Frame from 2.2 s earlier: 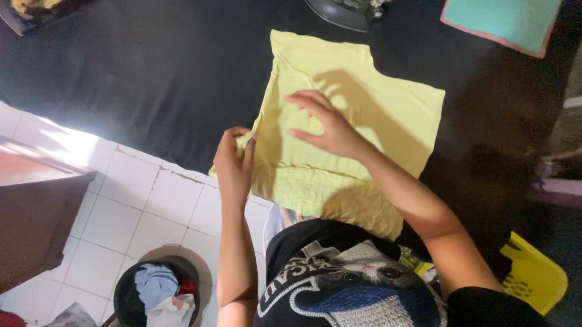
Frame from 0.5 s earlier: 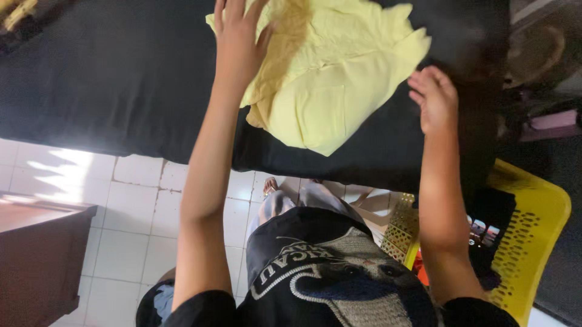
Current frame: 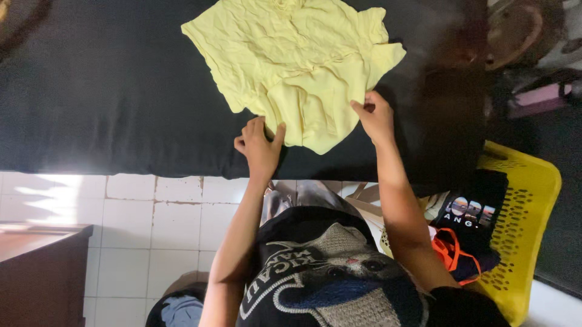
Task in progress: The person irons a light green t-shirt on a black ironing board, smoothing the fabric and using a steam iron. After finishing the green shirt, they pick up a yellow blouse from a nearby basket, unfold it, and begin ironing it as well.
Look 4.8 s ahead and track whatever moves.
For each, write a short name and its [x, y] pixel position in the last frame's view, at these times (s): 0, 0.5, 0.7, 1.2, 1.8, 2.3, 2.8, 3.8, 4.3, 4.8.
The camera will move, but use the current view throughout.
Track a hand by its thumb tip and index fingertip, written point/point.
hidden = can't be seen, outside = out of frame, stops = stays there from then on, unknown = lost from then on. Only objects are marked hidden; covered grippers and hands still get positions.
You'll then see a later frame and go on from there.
pale yellow shirt: [296, 68] [303, 100] [294, 111] [299, 106] [304, 98] [287, 92] [264, 82] [248, 52] [247, 52] [245, 44]
left hand: [281, 125]/[264, 118] [228, 139]/[220, 134] [228, 154]/[198, 143] [224, 143]/[208, 143] [253, 104]/[228, 87] [209, 78]/[192, 68] [199, 6]/outside [162, 2]/outside [135, 2]/outside [176, 76]/[159, 76]
right hand: [353, 101]/[359, 99] [394, 124]/[405, 114] [389, 127]/[399, 123] [392, 138]/[400, 141] [382, 97]/[399, 93] [357, 66]/[366, 51] [283, 18]/[285, 13] outside [215, 2]/outside outside

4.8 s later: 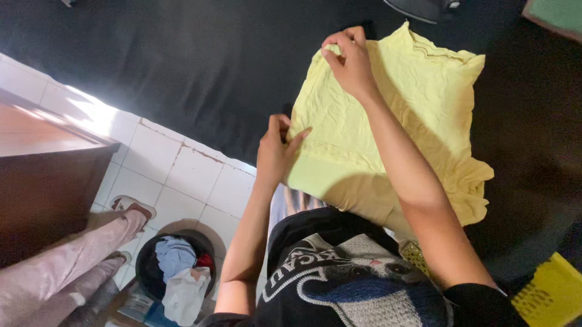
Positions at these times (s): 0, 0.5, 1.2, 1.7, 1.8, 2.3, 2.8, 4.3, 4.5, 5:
pale yellow shirt: [387, 127] [379, 138] [375, 149] [385, 150] [392, 152] [398, 159] [408, 161] [442, 161] [459, 173] [427, 175]
steam iron with wooden handle: [420, 8] [420, 8] [420, 8] [420, 8] [420, 8] [420, 8] [420, 8] outside outside [475, 159]
left hand: [306, 133]/[289, 125] [287, 144]/[276, 119] [283, 141]/[290, 107] [287, 138]/[277, 107] [297, 131]/[287, 96] [343, 128]/[329, 94] [387, 119]/[389, 89] [419, 107]/[423, 80] [425, 118]/[426, 90] [345, 164]/[349, 136]
right hand: [325, 50]/[326, 45] [305, 49]/[307, 44] [315, 46]/[313, 44] [309, 47]/[316, 35] [312, 45]/[323, 31] [445, 170]/[461, 155] [450, 133]/[475, 110] outside outside [494, 156]/[497, 134]

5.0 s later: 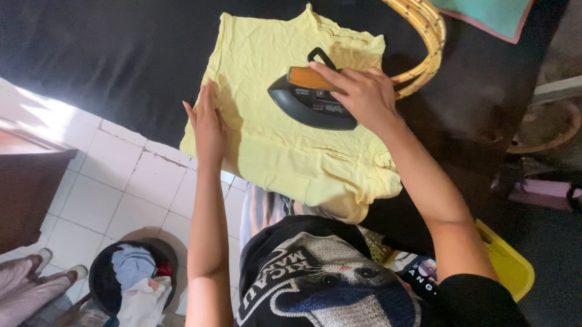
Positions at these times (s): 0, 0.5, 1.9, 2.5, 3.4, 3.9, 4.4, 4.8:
pale yellow shirt: [286, 118] [273, 112] [281, 120] [274, 126] [262, 119] [262, 119] [300, 118] [306, 114]
steam iron with wooden handle: [314, 95] [297, 88] [281, 72] [251, 81] [283, 89] [296, 76] [267, 48] [262, 51]
left hand: [213, 113]/[207, 81] [202, 110]/[190, 82] [244, 137]/[232, 119] [203, 115]/[192, 94] [197, 117]/[184, 94] [206, 120]/[193, 96] [213, 120]/[199, 114] [208, 119]/[200, 116]
right hand: [332, 93]/[314, 64] [313, 88]/[310, 62] [297, 62]/[292, 43] [256, 75]/[243, 36] [296, 80]/[287, 54] [305, 67]/[297, 40] [279, 36]/[266, 5] [274, 42]/[258, 12]

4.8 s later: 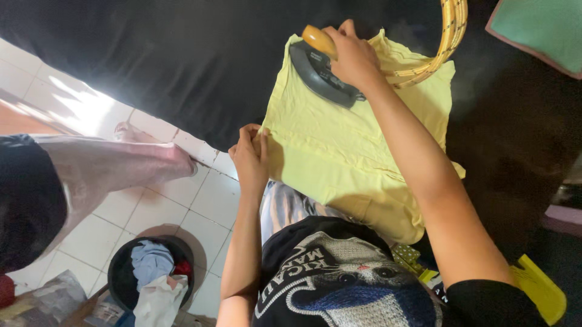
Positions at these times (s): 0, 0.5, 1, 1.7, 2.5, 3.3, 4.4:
pale yellow shirt: [355, 134] [352, 140] [356, 142] [356, 142] [356, 142] [348, 128] [354, 117]
steam iron with wooden handle: [325, 71] [345, 105] [315, 118] [291, 113] [451, 102] [508, 107] [508, 107]
left hand: [266, 133]/[258, 129] [260, 136]/[247, 128] [248, 146]/[229, 134] [240, 145]/[224, 134] [282, 117]/[281, 107] [321, 64]/[320, 58] [284, 111]/[282, 89]
right hand: [335, 63]/[324, 34] [349, 88]/[347, 64] [322, 100]/[319, 76] [306, 106]/[301, 82] [450, 96]/[455, 78] [450, 76]/[487, 53] [336, 110]/[345, 95]

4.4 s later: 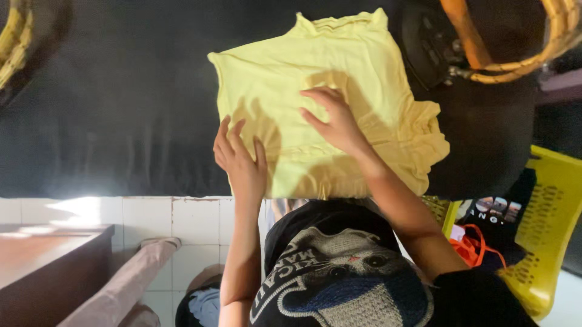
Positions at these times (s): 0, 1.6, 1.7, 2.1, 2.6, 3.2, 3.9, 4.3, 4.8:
pale yellow shirt: [323, 109] [393, 74] [356, 78] [335, 78] [329, 98] [344, 84] [319, 67] outside outside
left hand: [257, 140]/[243, 122] [249, 73]/[256, 66] [228, 69]/[225, 58] [230, 80]/[202, 64] [235, 93]/[230, 92] [245, 71]/[239, 66] [235, 27]/[228, 13] outside [246, 52]/[225, 41]
right hand: [303, 112]/[303, 94] outside outside [351, 167]/[347, 141] [317, 178]/[330, 153] [364, 144]/[378, 128] [408, 94]/[407, 69] unknown

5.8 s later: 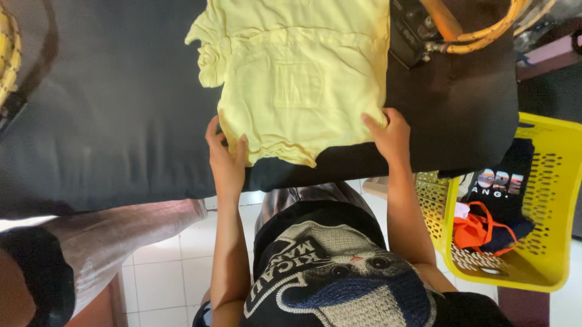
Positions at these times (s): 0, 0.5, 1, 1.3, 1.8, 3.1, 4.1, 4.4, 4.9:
pale yellow shirt: [298, 73] [312, 78] [330, 54] [325, 47] [310, 65] [294, 54] [302, 50] [310, 50] [324, 54]
steam iron with wooden handle: [418, 32] [418, 32] [418, 32] outside outside [315, 82] [268, 62] [295, 67] [280, 77]
left hand: [243, 138]/[219, 117] [254, 152]/[242, 136] [331, 126]/[334, 108] [409, 74]/[404, 60] [403, 37]/[398, 22] [201, 54]/[183, 52] [232, 121]/[222, 120] [255, 148]/[247, 152] [263, 157]/[259, 162]
right hand: [367, 117]/[382, 112] [400, 117]/[413, 107] [437, 63]/[456, 44] outside outside [308, 69]/[306, 39] [257, 48]/[253, 27] [283, 56]/[281, 34] [267, 68]/[257, 49]

